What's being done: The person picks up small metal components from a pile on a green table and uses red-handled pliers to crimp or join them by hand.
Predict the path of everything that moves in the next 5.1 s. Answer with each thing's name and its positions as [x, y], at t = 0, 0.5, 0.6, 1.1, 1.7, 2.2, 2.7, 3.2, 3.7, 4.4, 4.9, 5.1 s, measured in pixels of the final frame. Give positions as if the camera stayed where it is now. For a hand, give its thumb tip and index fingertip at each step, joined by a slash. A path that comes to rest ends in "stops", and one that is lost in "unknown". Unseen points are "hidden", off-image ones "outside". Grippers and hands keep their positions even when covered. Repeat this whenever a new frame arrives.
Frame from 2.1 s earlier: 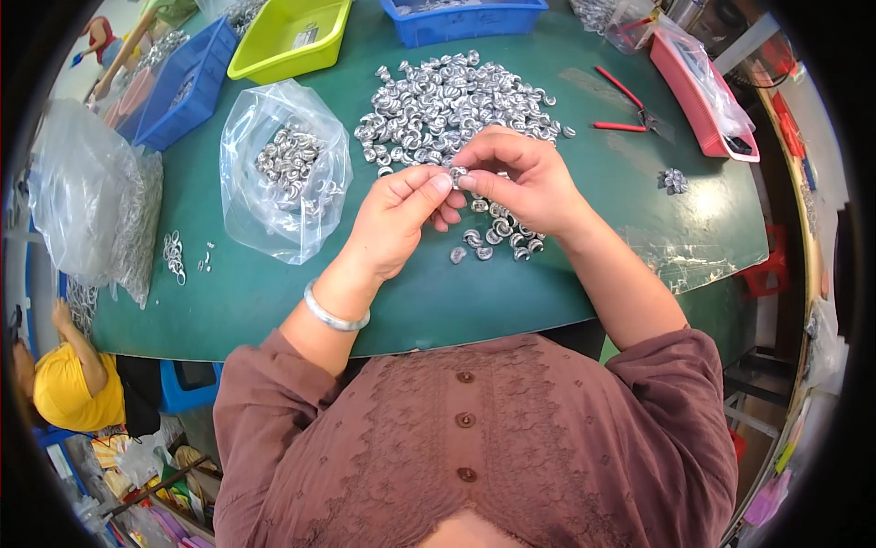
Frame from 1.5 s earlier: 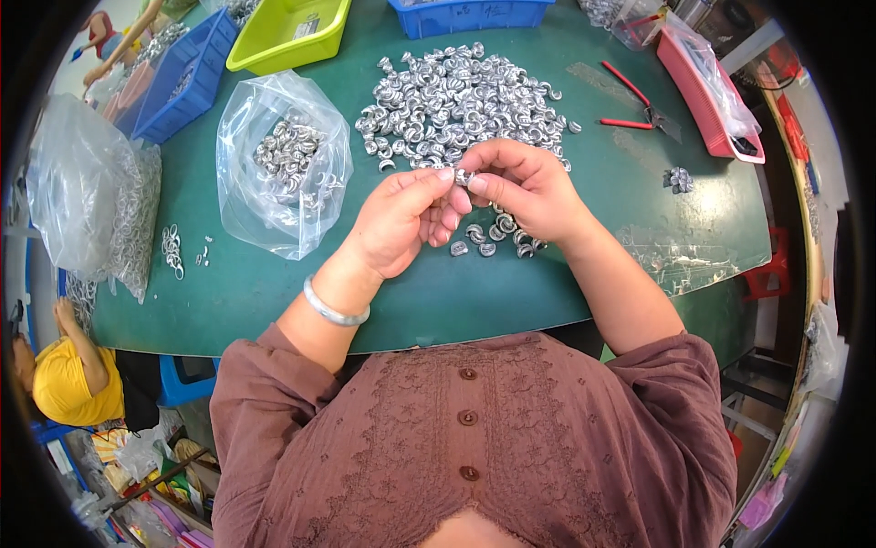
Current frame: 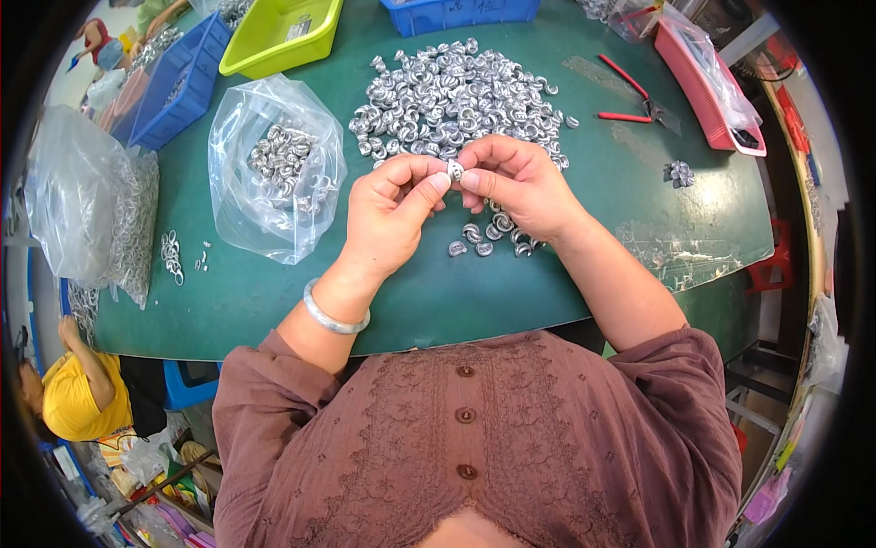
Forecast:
small curved silver metal component: [454, 170] [449, 171] [448, 172] [450, 178] [438, 168] [422, 156] [433, 167] [428, 158] hidden hidden hidden hidden
small curved silver metal component: [457, 248] [457, 248] [457, 248] [457, 248] [457, 248] [457, 248] [457, 249] [455, 230] [462, 200] [453, 184] stops
left hand: [445, 179]/[449, 172] [435, 170]/[443, 179] [434, 169]/[441, 181] [436, 166]/[445, 175] [421, 159]/[448, 162] [410, 155]/[439, 156] [420, 162]/[443, 153] [412, 156]/[436, 143] [449, 182]/[460, 200] [438, 177]/[457, 180] [445, 185]/[461, 175] [446, 186]/[453, 176]
right hand: [466, 174]/[458, 168] [467, 170]/[456, 169] [467, 171]/[456, 169] [462, 189]/[457, 178] [476, 171]/[469, 153] [464, 214]/[465, 200] [477, 253]/[470, 239] [471, 235]/[465, 223] [474, 202]/[469, 183] [475, 188]/[465, 172] stops

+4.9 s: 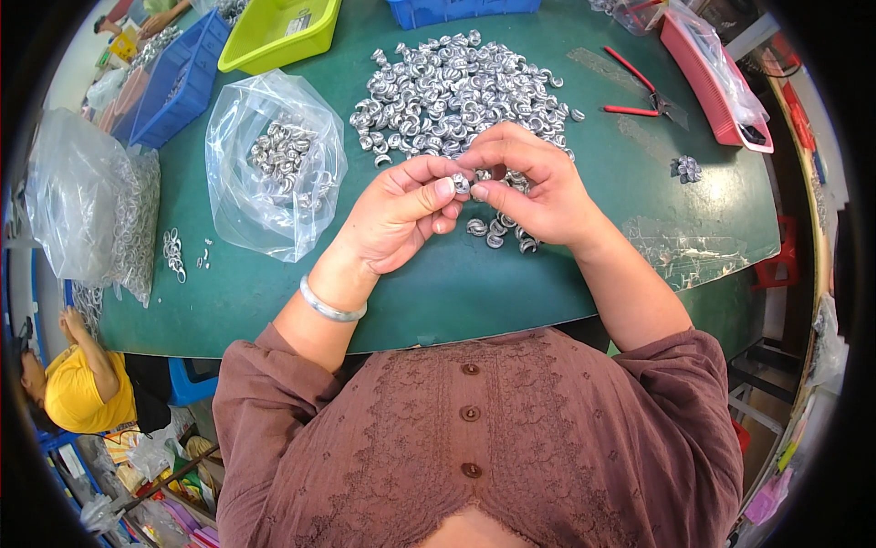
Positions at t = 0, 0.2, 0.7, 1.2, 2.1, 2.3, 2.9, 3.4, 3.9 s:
small curved silver metal component: hidden hidden [419, 184] [421, 193] [425, 209] [425, 209] [418, 190] stops
small curved silver metal component: [460, 184] [460, 180] [459, 179] [464, 172] [457, 173] [458, 172] [434, 164] hidden hidden
small curved silver metal component: [481, 195] [481, 195] [481, 195] [481, 195] [481, 195] [481, 195] [481, 195] [476, 193] [469, 178]
left hand: [448, 180]/[464, 169] [448, 180]/[456, 171] [465, 196]/[453, 180] [451, 176]/[458, 170] [440, 167]/[450, 183] [439, 165]/[451, 185] [427, 152]/[446, 167] [427, 160]/[444, 160] [466, 192]/[460, 172]
right hand: [481, 187]/[468, 165] [482, 184]/[475, 165] [477, 186]/[473, 182] [479, 176]/[475, 171] [466, 185]/[462, 169] [463, 184]/[462, 169] [487, 161]/[479, 152] [495, 191]/[490, 188] [487, 185]/[490, 178]

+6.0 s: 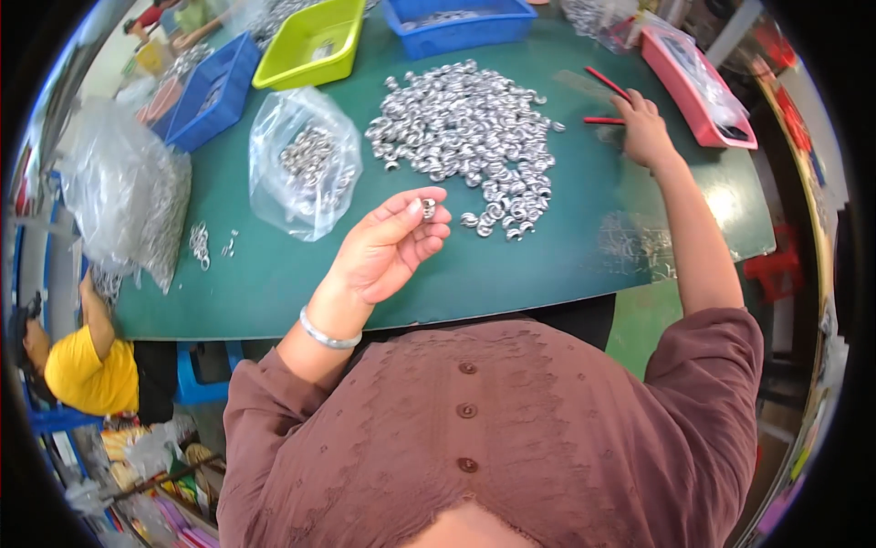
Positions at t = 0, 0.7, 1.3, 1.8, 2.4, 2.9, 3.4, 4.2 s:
small curved silver metal component: [428, 208] [378, 246] [374, 255] [368, 253] [289, 264] [289, 256] stops
small curved silver metal component: hidden [402, 211] [402, 211] [402, 211] [402, 211] [402, 212] [398, 240] [424, 218]
left hand: [413, 200]/[437, 192] [365, 242]/[389, 230] [366, 251]/[383, 240] [359, 249]/[376, 241] [295, 266]/[291, 249] [292, 261]/[283, 244] [400, 236]/[418, 245] [421, 223]/[431, 219]
right hand: [629, 132]/[609, 97] [628, 117]/[603, 75] [621, 118]/[598, 81] [615, 116]/[596, 80] [516, 170]/[507, 161] [425, 214]/[424, 204] [425, 237]/[416, 229] [445, 220]/[437, 213]

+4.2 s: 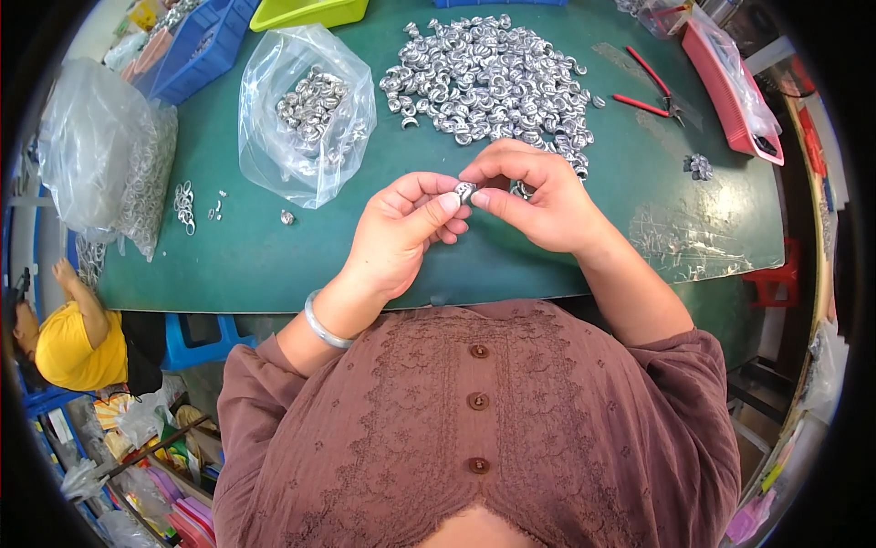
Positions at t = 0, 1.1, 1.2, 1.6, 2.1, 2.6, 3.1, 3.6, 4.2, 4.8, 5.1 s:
small curved silver metal component: [464, 192] [472, 185] [471, 183] [474, 179] [477, 180] [477, 171] [479, 174] [481, 178] [482, 180] [469, 187] [434, 201]
left hand: [450, 192]/[460, 188] [456, 190]/[466, 184] [453, 181]/[466, 183] [456, 170]/[460, 190] [459, 165]/[456, 187] [456, 162]/[459, 178] [456, 164]/[468, 182] [452, 165]/[464, 186] [456, 164]/[475, 171] [451, 165]/[471, 171] [429, 169]/[439, 176]
right hand: [480, 192]/[472, 183] [484, 188]/[479, 189] [481, 183]/[477, 188] [481, 173]/[482, 187] [479, 170]/[484, 186] [482, 179]/[474, 163] [485, 175]/[474, 170] [482, 173]/[474, 175] [484, 169]/[472, 175] [486, 173]/[480, 185] [508, 184]/[506, 169]

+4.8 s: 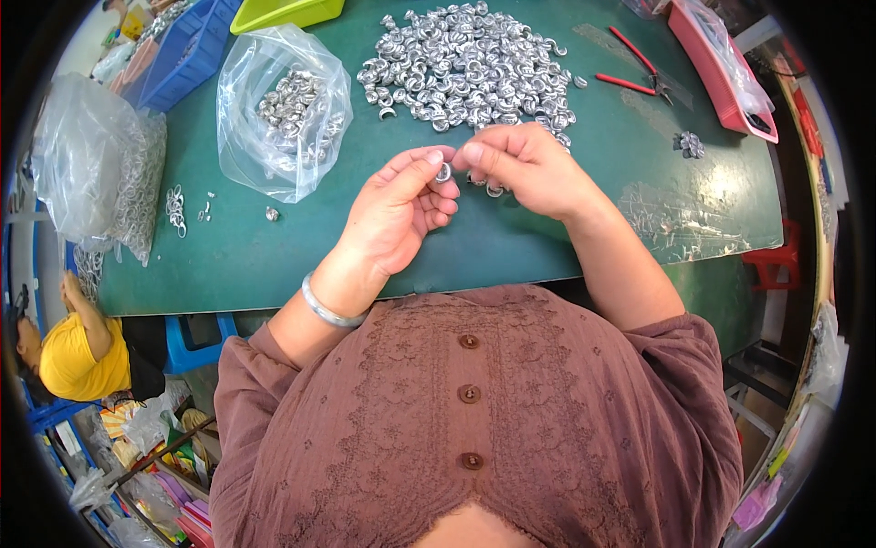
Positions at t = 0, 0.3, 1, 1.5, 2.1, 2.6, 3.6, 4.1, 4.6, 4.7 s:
small curved silver metal component: [443, 171] [410, 188] [413, 191] [417, 189] [413, 184] [417, 187] [425, 193] stops
small curved silver metal component: [476, 177] [474, 177] [469, 169] [467, 168] [463, 164] [459, 157] stops
left hand: [428, 152]/[449, 157] [407, 157]/[418, 164] [458, 178]/[460, 169] [463, 178]/[457, 171] [455, 167]/[459, 161] [441, 152]/[449, 162] [441, 153]/[452, 169] [444, 152]/[454, 171] stops
right hand: [464, 158]/[460, 171] [489, 168]/[486, 154] [474, 183]/[479, 162] [471, 181]/[472, 163] [467, 177]/[468, 159] [469, 168]/[461, 144] [468, 158]/[454, 147] [467, 158]/[460, 154] [468, 166]/[453, 152] [467, 167]/[454, 153]

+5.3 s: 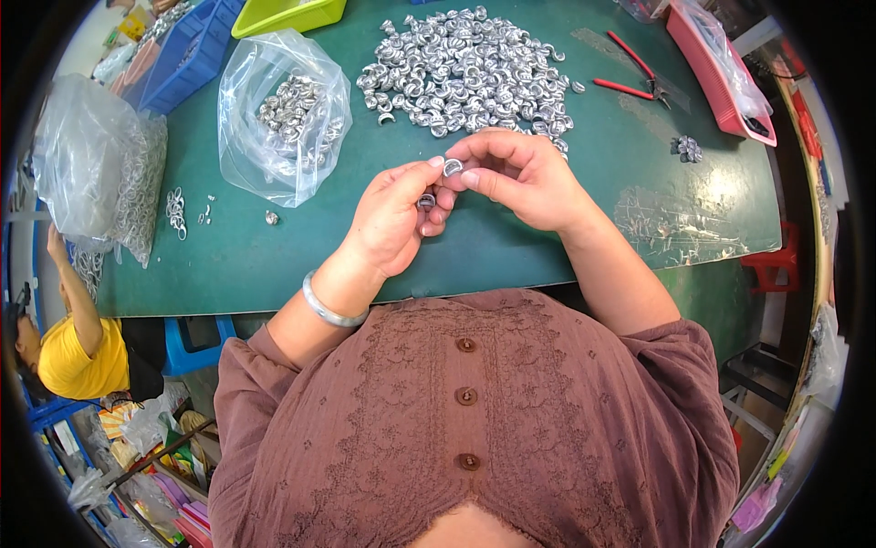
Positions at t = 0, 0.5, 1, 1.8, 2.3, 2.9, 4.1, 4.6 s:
small curved silver metal component: [452, 167] [451, 170] [451, 172] [465, 161] [469, 158] [468, 175] [462, 167] [463, 169]
left hand: [434, 158]/[456, 182] [433, 161]/[453, 179] [435, 163]/[447, 181] [318, 113]/[326, 106] [292, 122]/[303, 102] [448, 168]/[463, 184] [449, 167]/[458, 161] [452, 170]/[456, 161]
right hand: [464, 175]/[452, 160] [467, 179]/[450, 160] [462, 181]/[450, 163] [474, 154]/[455, 155] [474, 150]/[456, 150] [477, 169]/[455, 162] [478, 170]/[468, 161] [480, 169]/[470, 162]

